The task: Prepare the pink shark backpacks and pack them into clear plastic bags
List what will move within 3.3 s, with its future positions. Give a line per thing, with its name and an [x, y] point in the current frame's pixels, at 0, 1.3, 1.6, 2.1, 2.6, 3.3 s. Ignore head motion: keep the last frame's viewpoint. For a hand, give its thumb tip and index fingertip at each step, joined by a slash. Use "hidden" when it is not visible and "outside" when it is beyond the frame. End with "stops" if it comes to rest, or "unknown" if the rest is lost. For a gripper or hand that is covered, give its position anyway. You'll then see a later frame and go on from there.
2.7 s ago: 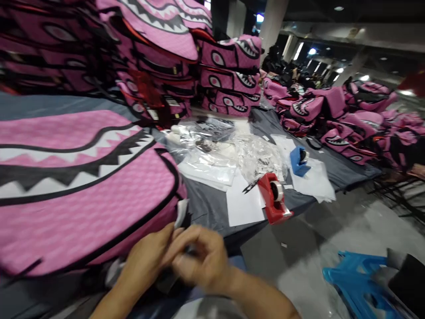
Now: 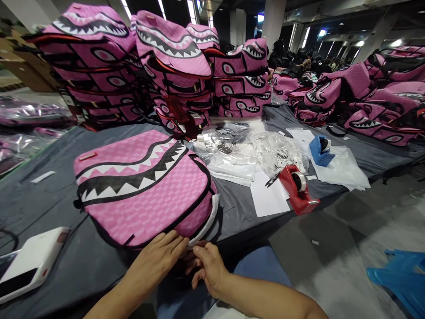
left hand: [171, 247]/[188, 240] [176, 246]/[185, 247] [179, 247]/[187, 243] [169, 252]/[190, 231] [176, 257]/[199, 242] [176, 254]/[199, 238]
right hand: [190, 250]/[191, 248] [182, 263]/[179, 257] [185, 262]/[182, 250] [183, 260]/[181, 243] [185, 265]/[188, 241] [187, 257]/[189, 242]

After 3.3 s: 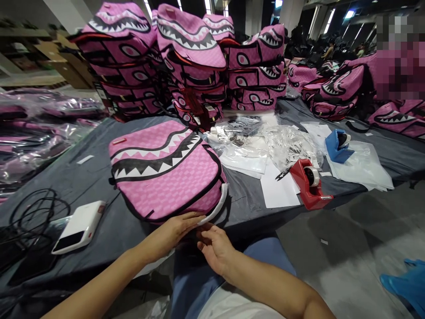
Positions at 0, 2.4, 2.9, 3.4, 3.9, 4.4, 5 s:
pink shark backpack: [167, 173] hidden [173, 166] stops
white protective handle wrap: [216, 210] hidden [224, 200] stops
piece of clear tape: hidden [326, 204] [217, 221] [216, 214] hidden hidden hidden
right hand: [200, 236]/[202, 224] [330, 204]/[327, 213] [218, 221]/[220, 226] [214, 215]/[216, 220] [212, 213]/[214, 216] [209, 213]/[209, 212] [207, 211]/[210, 216]

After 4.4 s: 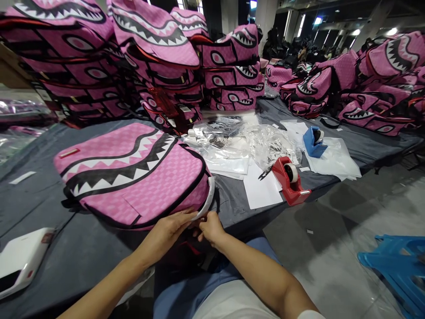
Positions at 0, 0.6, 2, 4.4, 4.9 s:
pink shark backpack: [136, 177] [135, 177] [139, 178] [126, 210] [141, 191]
left hand: [193, 222]/[202, 215] [190, 223]/[199, 214] [181, 229]/[195, 214] unknown
right hand: [189, 223]/[189, 221] [186, 221]/[190, 226] [203, 222]/[202, 219] [75, 263]/[77, 261] [253, 194]/[259, 196]

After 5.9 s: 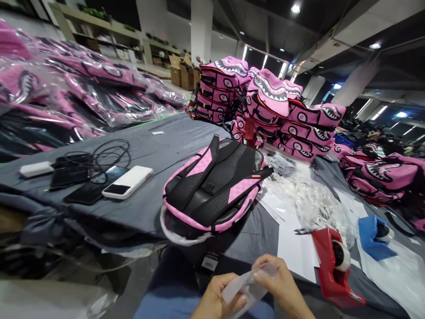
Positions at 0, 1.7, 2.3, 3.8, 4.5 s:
thin white wrapping sheet: [247, 285] [216, 252] [230, 264] [211, 245] [210, 285]
left hand: [246, 300]/[244, 302] [210, 253]/[205, 249] [210, 243]/[210, 240] [212, 240]/[207, 242] [209, 249]/[206, 245]
right hand: [255, 274]/[256, 276] [217, 242]/[216, 244] [227, 230]/[225, 237] [216, 239]/[214, 238] [212, 243]/[210, 251]

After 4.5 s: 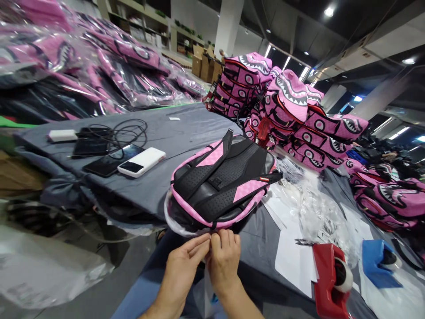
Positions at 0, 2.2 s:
right hand: [214, 237]/[210, 244] [263, 263]/[258, 274]

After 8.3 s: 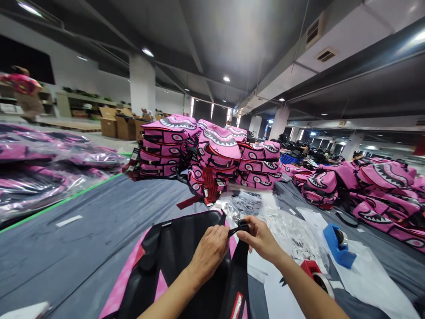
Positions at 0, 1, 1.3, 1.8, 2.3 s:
pink shark backpack: [183, 275] [181, 282] [186, 269] outside [184, 303]
left hand: [228, 235]/[232, 228] [141, 279]/[148, 266] [177, 231]/[170, 224] [161, 287]/[164, 269] [186, 247]/[180, 235]
right hand: [237, 233]/[241, 227] [197, 229]/[201, 213] [201, 234]/[201, 218] [207, 266]/[201, 253] [197, 241]/[201, 233]

